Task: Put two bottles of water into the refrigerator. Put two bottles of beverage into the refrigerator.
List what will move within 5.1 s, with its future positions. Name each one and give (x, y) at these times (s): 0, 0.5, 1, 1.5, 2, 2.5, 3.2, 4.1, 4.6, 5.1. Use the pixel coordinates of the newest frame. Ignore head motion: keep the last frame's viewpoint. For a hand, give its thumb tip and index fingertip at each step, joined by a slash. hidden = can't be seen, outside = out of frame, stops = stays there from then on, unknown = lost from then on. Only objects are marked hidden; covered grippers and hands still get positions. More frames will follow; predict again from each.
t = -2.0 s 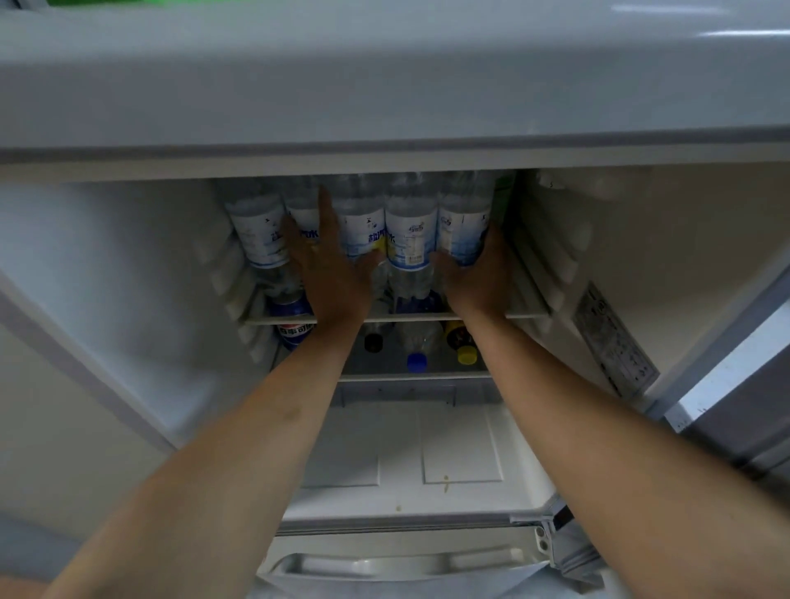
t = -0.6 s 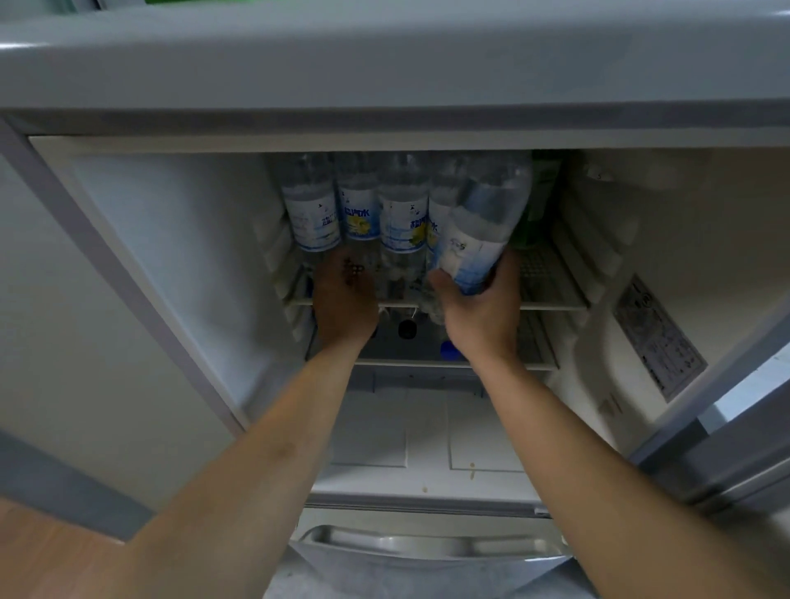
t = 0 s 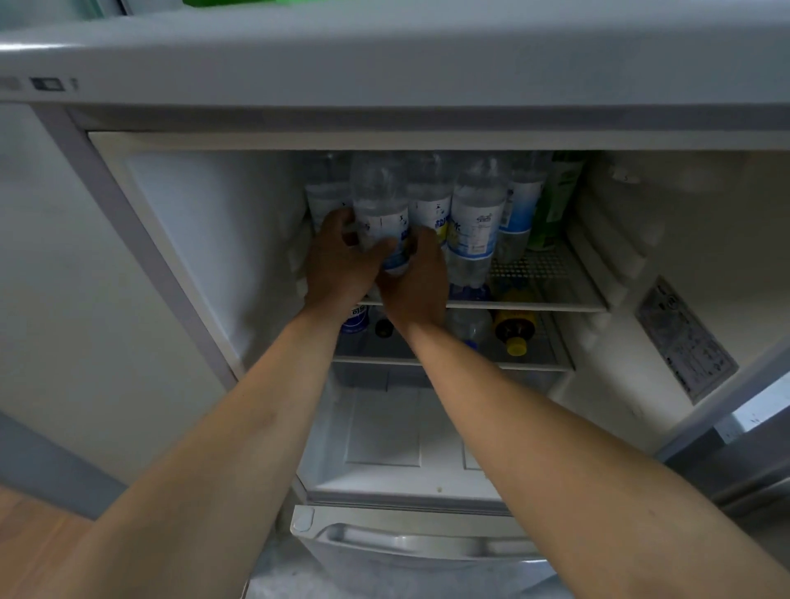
left hand: (392, 236)/(366, 212) (392, 261)/(363, 222) (391, 277)/(363, 240) (376, 317)/(367, 291) outside/(627, 594) outside outside outside outside outside
right hand: (373, 265)/(405, 234) (453, 246)/(467, 240) (468, 245)/(494, 228) (497, 307)/(508, 289) outside outside unknown

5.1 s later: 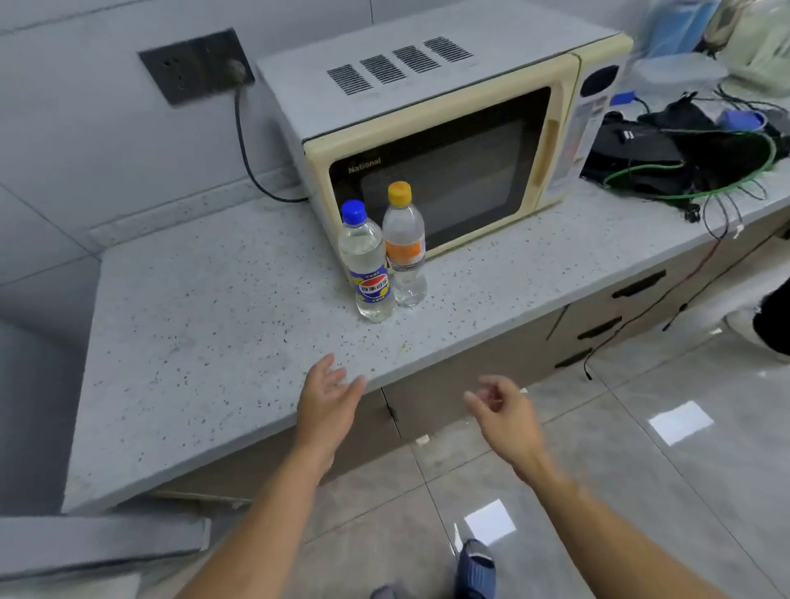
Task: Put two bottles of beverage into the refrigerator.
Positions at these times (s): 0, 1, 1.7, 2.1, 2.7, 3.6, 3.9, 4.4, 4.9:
blue-capped Pepsi bottle: (367, 269) (343, 293) (308, 537) outside hidden outside outside outside outside
yellow-capped bottle with orange label: (405, 249) (427, 272) (416, 457) outside outside outside outside outside outside
left hand: (359, 376)/(332, 353) (366, 295)/(340, 282) (291, 512)/(326, 500) outside unknown
right hand: (467, 396)/(475, 385) (405, 291)/(428, 258) (402, 442)/(391, 447) outside outside outside outside outside outside

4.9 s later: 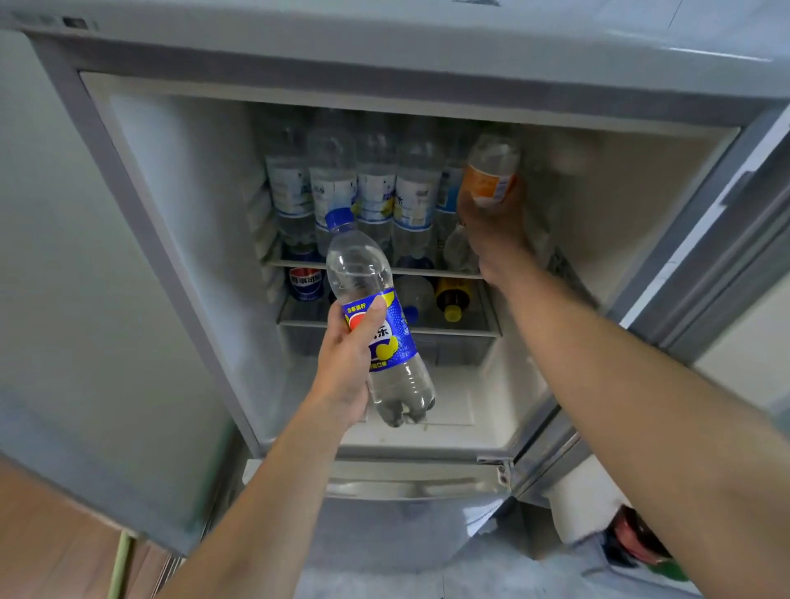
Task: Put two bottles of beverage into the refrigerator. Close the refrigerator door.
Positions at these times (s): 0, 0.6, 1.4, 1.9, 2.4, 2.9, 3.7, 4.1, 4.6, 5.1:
blue-capped Pepsi bottle: (378, 326) (394, 341) (417, 293) (496, 225) (496, 202) (492, 200) stops
yellow-capped bottle with orange label: (484, 195) (460, 187) stops
left hand: (386, 303)/(379, 297) (403, 326)/(390, 311) (434, 279)/(410, 259) (510, 217)/(497, 186) (498, 228)/(491, 181) (483, 230)/(481, 209) (431, 261)/(437, 252) (385, 287)/(400, 278) (430, 432)/(444, 425) (623, 567)/(653, 564)
right hand: (455, 197)/(492, 175) (433, 198)/(470, 174) (466, 238)/(465, 226) (471, 249)/(502, 222) (516, 198)/(509, 198) (478, 218)/(504, 205) (458, 235)/(482, 215) (466, 278)/(475, 267) (542, 485)/(542, 484) outside

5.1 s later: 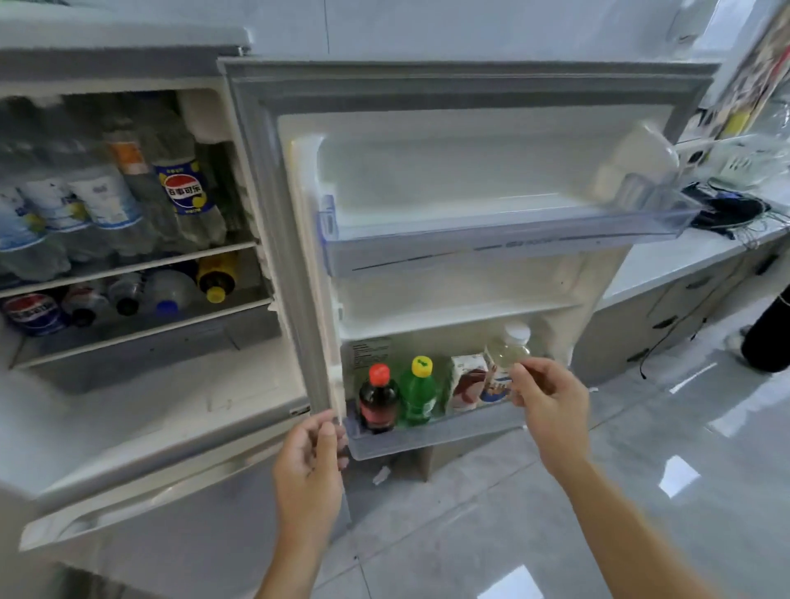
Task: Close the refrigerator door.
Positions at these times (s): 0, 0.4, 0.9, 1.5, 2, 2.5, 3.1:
upper refrigerator door: (463, 259) (463, 259) (465, 261) (582, 443) outside (115, 359) (153, 304)
left hand: (324, 428)/(335, 414) (499, 417)/(510, 402) (545, 480)/(556, 461) outside unknown
right hand: (514, 372)/(511, 368) (664, 245)/(637, 250) (653, 213)/(605, 233) outside/(763, 500) outside outside outside

